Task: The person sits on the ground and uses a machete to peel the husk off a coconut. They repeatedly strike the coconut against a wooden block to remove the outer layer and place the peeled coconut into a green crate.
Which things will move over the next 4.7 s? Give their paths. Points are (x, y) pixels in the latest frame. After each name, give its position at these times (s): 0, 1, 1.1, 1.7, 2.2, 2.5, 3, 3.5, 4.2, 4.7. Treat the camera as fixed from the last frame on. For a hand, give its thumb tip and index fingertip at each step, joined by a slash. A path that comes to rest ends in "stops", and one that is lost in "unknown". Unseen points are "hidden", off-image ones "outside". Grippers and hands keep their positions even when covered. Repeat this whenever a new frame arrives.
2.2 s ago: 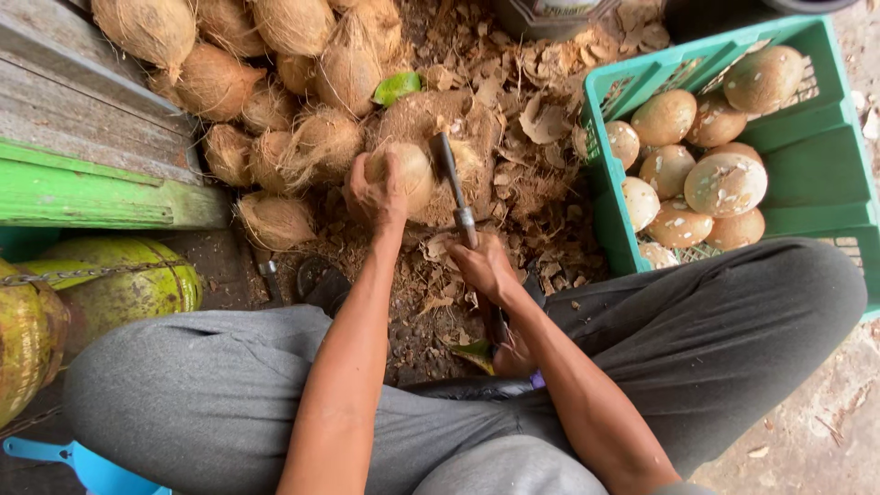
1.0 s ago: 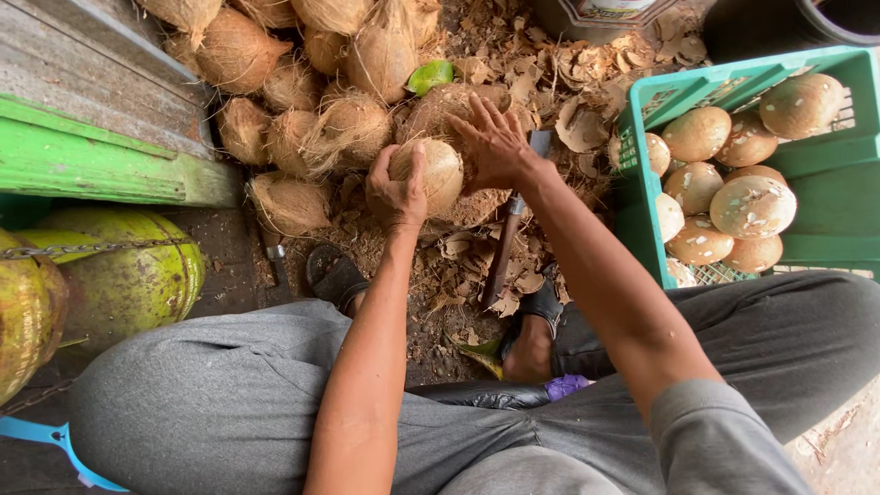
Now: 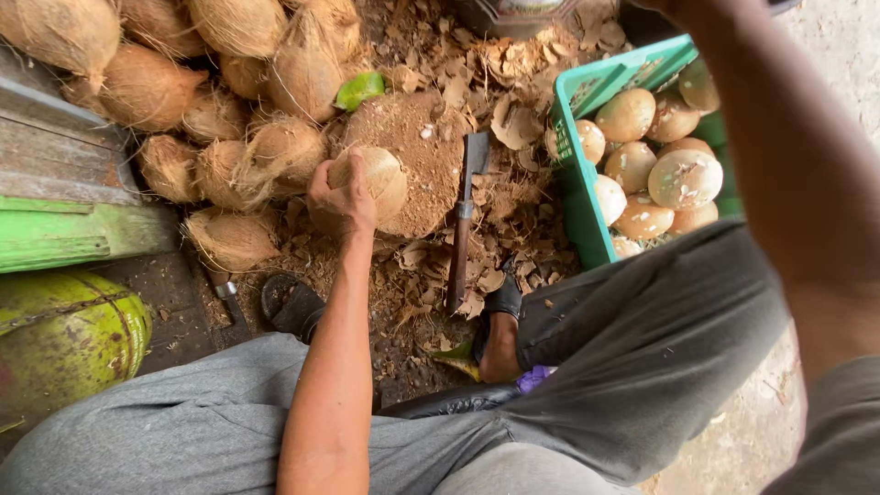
tan coconut with fibrous shell: (370, 186) (382, 189) (385, 183) (381, 197) (389, 197) (384, 195) (390, 189) (394, 188) (396, 201) (391, 195)
machete with wooden handle: (463, 214) (463, 214) (463, 214) (463, 214) (473, 211) (501, 195) (468, 222) (494, 207) (455, 225) (454, 227)
left hand: (353, 152)/(344, 169) (368, 156)/(354, 158) (369, 159)/(352, 159) (379, 165)/(352, 168) (361, 162)/(361, 176) (353, 164)/(355, 174) (362, 152)/(366, 171) (366, 152)/(367, 166) (369, 158)/(364, 152) (372, 157)/(365, 171)
right hand: (551, 62)/(565, 53) (684, 169)/(678, 187) (643, 153)/(646, 164) (457, 213)/(482, 185) (454, 237)/(484, 202) (484, 210)/(488, 207) (459, 247)/(461, 252) (473, 239)/(474, 246) (442, 241)/(449, 260) (448, 245)/(456, 258)

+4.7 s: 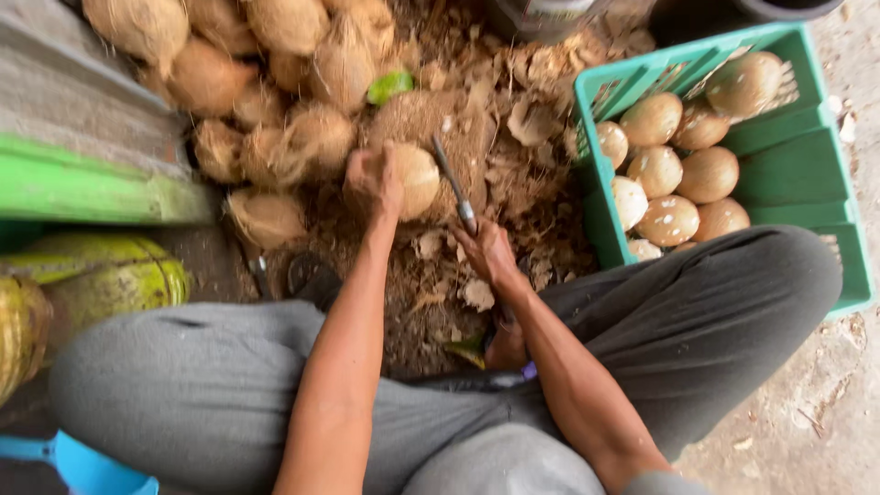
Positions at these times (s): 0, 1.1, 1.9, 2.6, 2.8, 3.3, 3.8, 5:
tan coconut with fibrous shell: (408, 180) (385, 176) (417, 170) (394, 176) (396, 179) (398, 179) (407, 165) (408, 172)
machete with wooden handle: (466, 213) (465, 206) (467, 206) (499, 189) (463, 219) (474, 207) stops
left hand: (391, 143)/(385, 157) (376, 149)/(341, 180) (446, 201)/(394, 134) (362, 134)/(373, 166) (376, 139)/(387, 155) (378, 139)/(380, 142) (385, 145)/(384, 150) (386, 140)/(389, 148)
right hand: (459, 229)/(467, 243) (454, 221)/(470, 234) (455, 222)/(470, 231) (481, 209)/(482, 221) (451, 235)/(455, 247) (461, 222)/(459, 233) (451, 217)/(454, 229) (457, 224)/(470, 242)

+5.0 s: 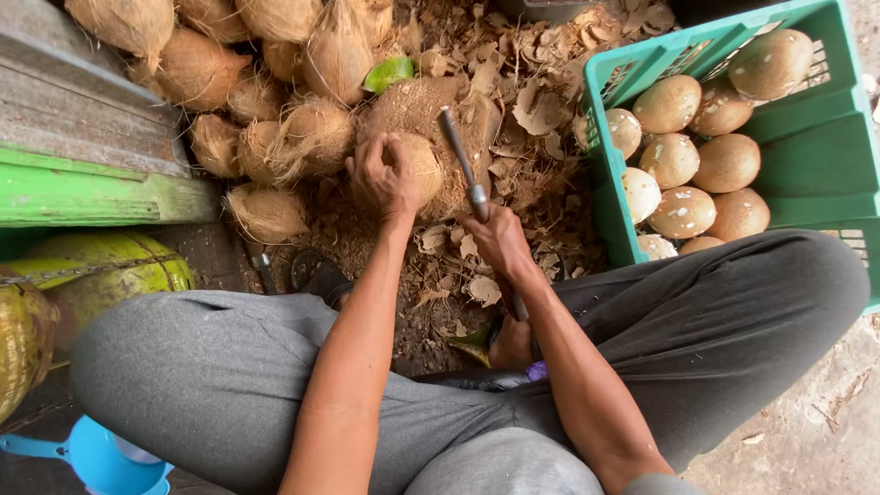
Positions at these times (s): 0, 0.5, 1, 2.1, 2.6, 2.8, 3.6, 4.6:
tan coconut with fibrous shell: (411, 169) (410, 154) (410, 175) (414, 173) (414, 188) (413, 185) (416, 179) (401, 173)
machete with wooden handle: (477, 195) (469, 183) (477, 208) (471, 207) (464, 217) (477, 206) (467, 212) (466, 204)
left hand: (388, 137)/(391, 145) (392, 138)/(390, 141) (400, 152)/(380, 147) (394, 140)/(396, 159) (400, 144)/(397, 165) (396, 149)/(393, 168) (393, 139)/(396, 159) (388, 124)/(383, 144)
right hand: (462, 220)/(474, 238) (457, 209)/(467, 227) (463, 227)/(469, 240) (458, 219)/(460, 234) (449, 225)/(461, 244) (458, 215)/(472, 239) (455, 236)/(461, 249) (451, 223)/(454, 239)

